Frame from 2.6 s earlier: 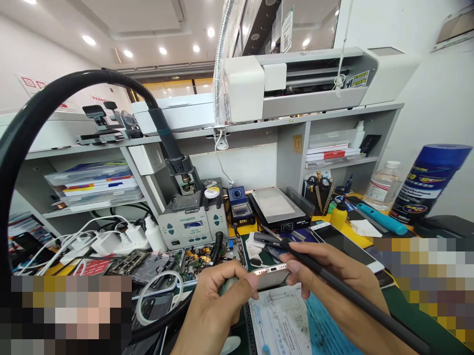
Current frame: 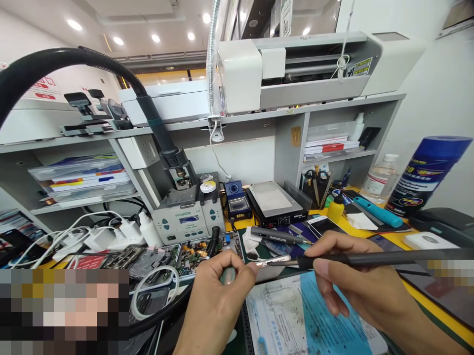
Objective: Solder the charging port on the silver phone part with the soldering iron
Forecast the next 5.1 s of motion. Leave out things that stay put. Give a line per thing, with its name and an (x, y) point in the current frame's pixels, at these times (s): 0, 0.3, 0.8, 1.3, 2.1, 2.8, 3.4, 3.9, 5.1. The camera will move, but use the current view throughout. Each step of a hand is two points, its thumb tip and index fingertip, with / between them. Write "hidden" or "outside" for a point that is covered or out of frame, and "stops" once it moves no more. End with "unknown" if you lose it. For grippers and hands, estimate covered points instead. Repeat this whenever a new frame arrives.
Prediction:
black soldering iron: (364, 260) (362, 262) (360, 268) stops
right hand: (307, 257)/(310, 258) (304, 261)/(309, 260) (306, 268)/(311, 264) (308, 268)/(311, 266) (308, 271)/(310, 269) (311, 263)/(313, 265) stops

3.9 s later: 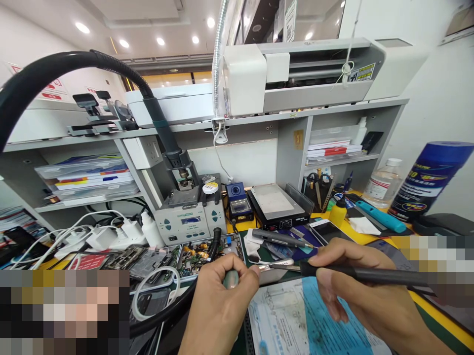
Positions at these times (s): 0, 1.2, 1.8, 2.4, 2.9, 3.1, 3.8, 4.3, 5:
black soldering iron: (363, 275) (362, 276) (361, 275) (361, 273) (363, 271) (362, 271) (362, 272) (363, 275) (352, 286)
right hand: (313, 265)/(314, 268) (312, 267)/(315, 270) (313, 265)/(314, 268) (315, 265)/(312, 268) (314, 263)/(314, 267) (313, 263)/(313, 267) (313, 264)/(315, 269) (315, 265)/(315, 270) (290, 263)/(282, 245)

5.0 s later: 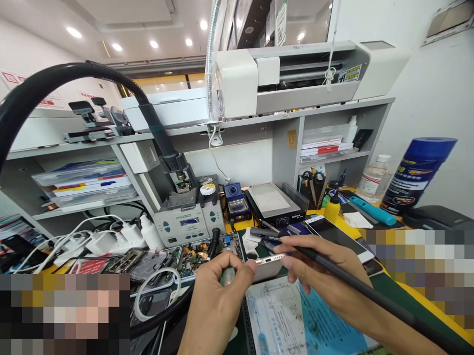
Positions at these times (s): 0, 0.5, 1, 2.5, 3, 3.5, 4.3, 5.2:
black soldering iron: (341, 275) (335, 270) (336, 270) (314, 246) (307, 237) (309, 238) (316, 241) (330, 252)
silver phone: (267, 267) (264, 268) (265, 267) (259, 257) (257, 254) (257, 253) (260, 259) (262, 264)
small spool of copper desoldering wick: (227, 276) hidden hidden hidden (224, 240) (225, 247) (227, 258) (233, 261)
left hand: (254, 256)/(240, 288) (245, 263)/(244, 285) (245, 268)/(244, 290) (243, 232)/(232, 237) (246, 235)/(247, 235) unknown
right hand: (284, 258)/(277, 241) (283, 254)/(277, 237) (282, 254)/(276, 237) (270, 237)/(269, 220) (267, 232)/(267, 217) (267, 231)/(266, 218) (272, 236)/(268, 220) (280, 240)/(273, 223)

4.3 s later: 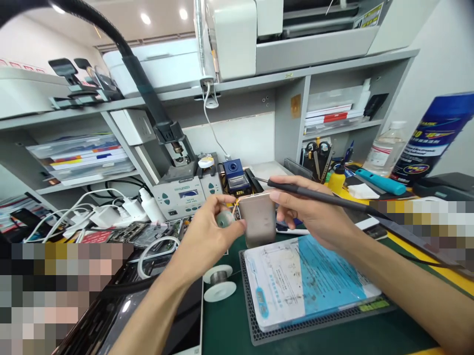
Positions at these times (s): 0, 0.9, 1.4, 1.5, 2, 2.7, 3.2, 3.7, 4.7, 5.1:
black soldering iron: (318, 196) (334, 204) (361, 199) (359, 199) (353, 199) (347, 207) (347, 209) (347, 209) (340, 240) (340, 241)
small spool of copper desoldering wick: (224, 219) (230, 221) (236, 227) (238, 229) (237, 233) stops
left hand: (245, 218)/(237, 203) (252, 214)/(246, 223) (254, 217)/(253, 228) (255, 219)/(254, 229) (254, 217)/(258, 217) (252, 218)/(257, 224) stops
right hand: (271, 194)/(268, 181) (280, 195)/(272, 183) (310, 191)/(308, 196) (309, 194)/(307, 196) (301, 191)/(302, 200) (294, 202)/(297, 207) (295, 204)/(301, 208) (295, 204)/(300, 208) (304, 223)/(302, 227) (304, 226)/(302, 228)

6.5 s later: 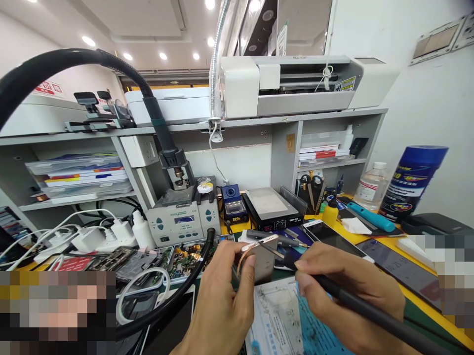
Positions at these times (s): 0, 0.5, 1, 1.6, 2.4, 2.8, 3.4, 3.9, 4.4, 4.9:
black soldering iron: (340, 294) (340, 293) (341, 290) (339, 291) (348, 242) (344, 242) (347, 252) stops
left hand: (252, 257)/(254, 264) (252, 257)/(255, 263) (252, 257)/(254, 263) (251, 257)/(254, 264) (248, 264)/(258, 253) (247, 264)/(258, 254) (248, 266)/(260, 258) (249, 265)/(261, 257) (246, 262)/(243, 238) (246, 263)/(238, 231)
right hand: (302, 274)/(301, 274) (301, 273)/(301, 274) (304, 267)/(303, 277) (304, 269)/(304, 274) (301, 228)/(314, 252) (297, 228)/(311, 252) (302, 229)/(316, 254) (303, 231)/(317, 257) (300, 231)/(315, 258) (298, 231)/(313, 257)

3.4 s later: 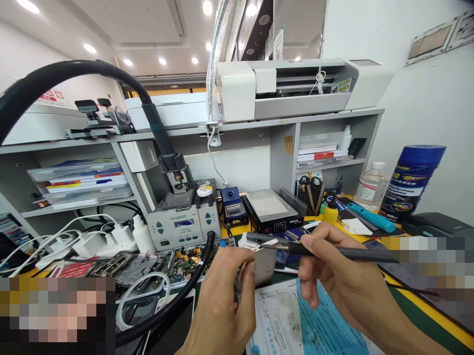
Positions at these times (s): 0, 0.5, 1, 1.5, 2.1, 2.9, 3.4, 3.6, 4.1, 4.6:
silver phone: (263, 263) (263, 263) (263, 263) (263, 263) (261, 262) (261, 263) (261, 263) (262, 262) (269, 265) (271, 269)
left hand: (247, 269)/(258, 262) (248, 268)/(259, 261) (245, 266)/(242, 241) (246, 266)/(237, 235) (245, 266)/(233, 234) (246, 265)/(236, 235) (245, 264)/(235, 235) (245, 262)/(235, 235) (251, 270)/(249, 245) (251, 275)/(256, 248)
right hand: (300, 232)/(314, 257) (301, 234)/(315, 259) (298, 234)/(313, 261) (296, 234)/(311, 260) (295, 233)/(311, 261) (294, 234)/(310, 261) (297, 231)/(312, 260) (302, 229)/(317, 255) (287, 239)/(281, 227) (289, 257)/(284, 241)

